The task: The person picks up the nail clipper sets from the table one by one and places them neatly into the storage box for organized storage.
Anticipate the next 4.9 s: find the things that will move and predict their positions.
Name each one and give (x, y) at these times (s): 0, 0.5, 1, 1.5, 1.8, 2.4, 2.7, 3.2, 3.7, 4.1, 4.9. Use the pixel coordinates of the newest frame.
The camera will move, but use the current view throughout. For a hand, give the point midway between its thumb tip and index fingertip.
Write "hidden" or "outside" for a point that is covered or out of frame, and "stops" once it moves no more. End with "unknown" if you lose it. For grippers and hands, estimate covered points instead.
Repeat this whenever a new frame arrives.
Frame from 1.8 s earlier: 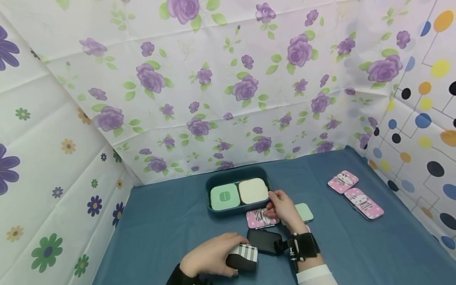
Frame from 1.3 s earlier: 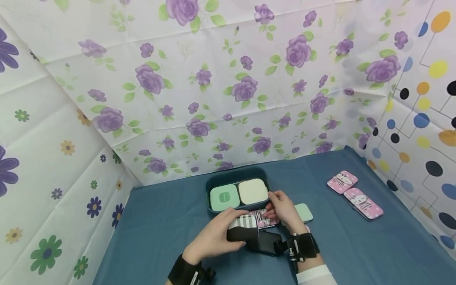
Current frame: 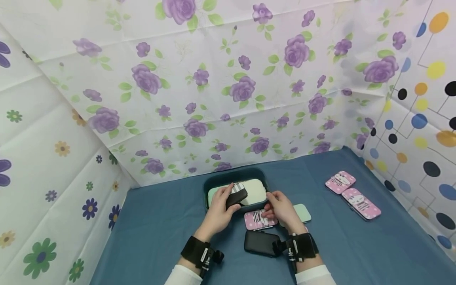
black and white striped nail clipper case: (236, 194) (238, 191) (242, 190) (245, 189) (247, 187) (248, 182) stops
left hand: (234, 192) (235, 189) (240, 189) (244, 187) (246, 185) (246, 180) stops

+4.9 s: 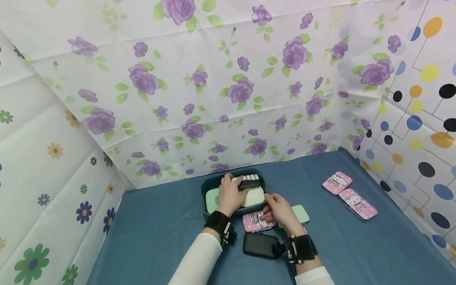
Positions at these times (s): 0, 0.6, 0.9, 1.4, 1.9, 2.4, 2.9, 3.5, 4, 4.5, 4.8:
left hand: (242, 181) (242, 182) (241, 184) (241, 199) (254, 226) (257, 243) (256, 244) (256, 246) (254, 250) stops

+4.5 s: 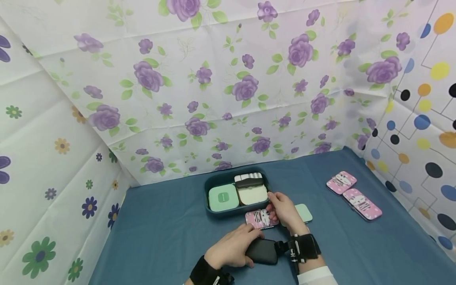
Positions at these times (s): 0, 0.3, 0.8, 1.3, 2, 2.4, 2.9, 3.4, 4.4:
black nail clipper case: (261, 251) (261, 251) (256, 254) (253, 253) (252, 247) (252, 236) (246, 208) (246, 196) (245, 197)
left hand: (256, 249) (256, 249) (252, 250) (249, 249) (249, 243) (250, 233) (244, 205) (242, 194) (241, 193)

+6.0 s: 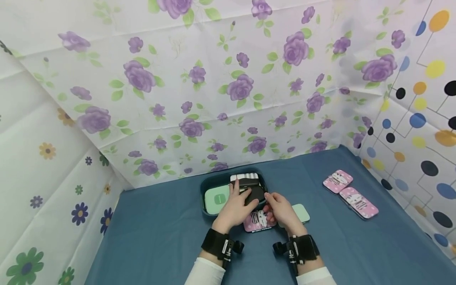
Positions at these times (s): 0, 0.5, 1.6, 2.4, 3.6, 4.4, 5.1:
left hand: (251, 192) (248, 191) (181, 203) (193, 209) (203, 208) stops
right hand: (262, 197) (262, 197) (262, 197) (262, 197) (262, 197) (265, 196) (255, 215)

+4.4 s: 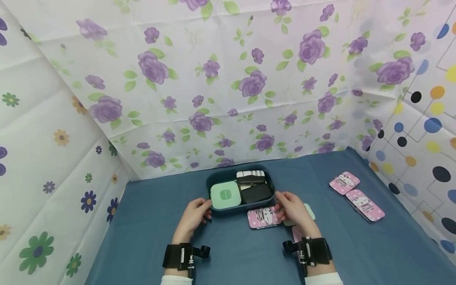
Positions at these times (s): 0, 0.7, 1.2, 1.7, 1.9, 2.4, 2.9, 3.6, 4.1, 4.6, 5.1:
pink cartoon nail clipper case: (264, 218) (264, 218) (263, 219) (263, 219) (262, 222) (261, 222) (256, 226) (240, 197) (220, 183) stops
right hand: (271, 195) (261, 212) (258, 218) (258, 220) (258, 221) (256, 222) (250, 226) (234, 197) (215, 183) stops

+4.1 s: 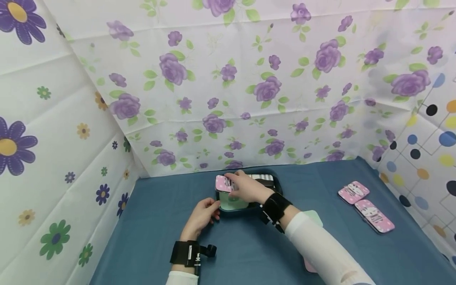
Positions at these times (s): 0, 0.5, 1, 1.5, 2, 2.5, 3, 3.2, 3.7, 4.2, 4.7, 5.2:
right hand: (225, 184) (226, 185) (226, 185) (224, 185) (226, 184) (226, 185) (226, 183) (226, 181) (227, 181) (226, 182) (240, 186) (258, 192)

